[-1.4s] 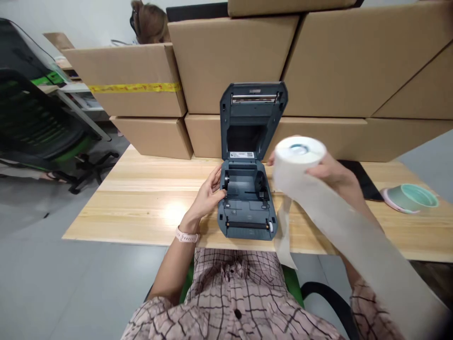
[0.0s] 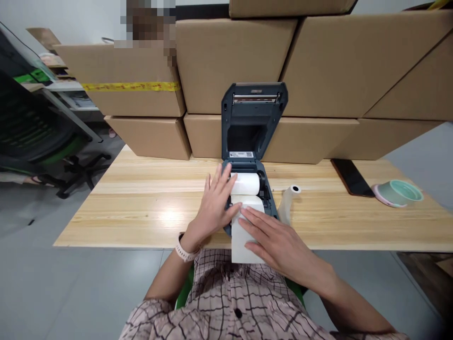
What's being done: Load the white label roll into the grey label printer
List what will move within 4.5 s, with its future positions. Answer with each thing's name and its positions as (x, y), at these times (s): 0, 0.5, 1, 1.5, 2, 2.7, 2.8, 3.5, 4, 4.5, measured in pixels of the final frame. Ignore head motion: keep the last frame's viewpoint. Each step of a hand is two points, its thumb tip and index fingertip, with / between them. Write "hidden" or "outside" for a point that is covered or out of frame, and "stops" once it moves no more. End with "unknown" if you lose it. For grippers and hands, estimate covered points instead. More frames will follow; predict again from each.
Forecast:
grey label printer: (246, 175) (246, 174) (250, 191) (251, 191) (251, 192) (251, 192) (251, 192) (250, 193) (253, 190) (250, 173)
left hand: (241, 202)/(243, 175) (260, 263)/(266, 235) (241, 254)/(254, 254) (236, 233)/(245, 220) (219, 258)/(230, 263) (221, 239)/(222, 257) (216, 236)/(216, 223) (224, 232)/(216, 207) (221, 234)/(219, 198) (232, 189)/(223, 158)
right hand: (248, 242)/(237, 223) (295, 94)/(281, 82) (278, 220)/(261, 194) (272, 227)/(261, 205) (269, 225)/(257, 204) (253, 232)/(251, 209) (257, 236)/(252, 208) (268, 241)/(281, 201) (296, 249)/(285, 197) (267, 119)/(300, 71)

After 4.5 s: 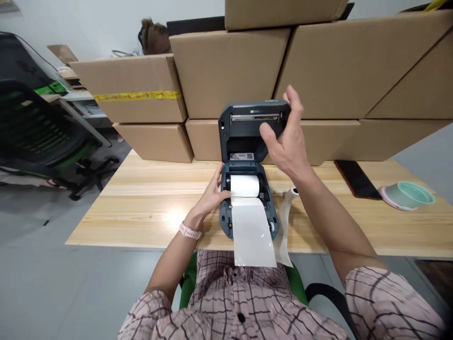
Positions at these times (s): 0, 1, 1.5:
white label roll: (245, 186) (297, 159) (279, 166)
right hand: (262, 124)/(291, 78) (286, 169)/(288, 120) (273, 172)/(275, 145)

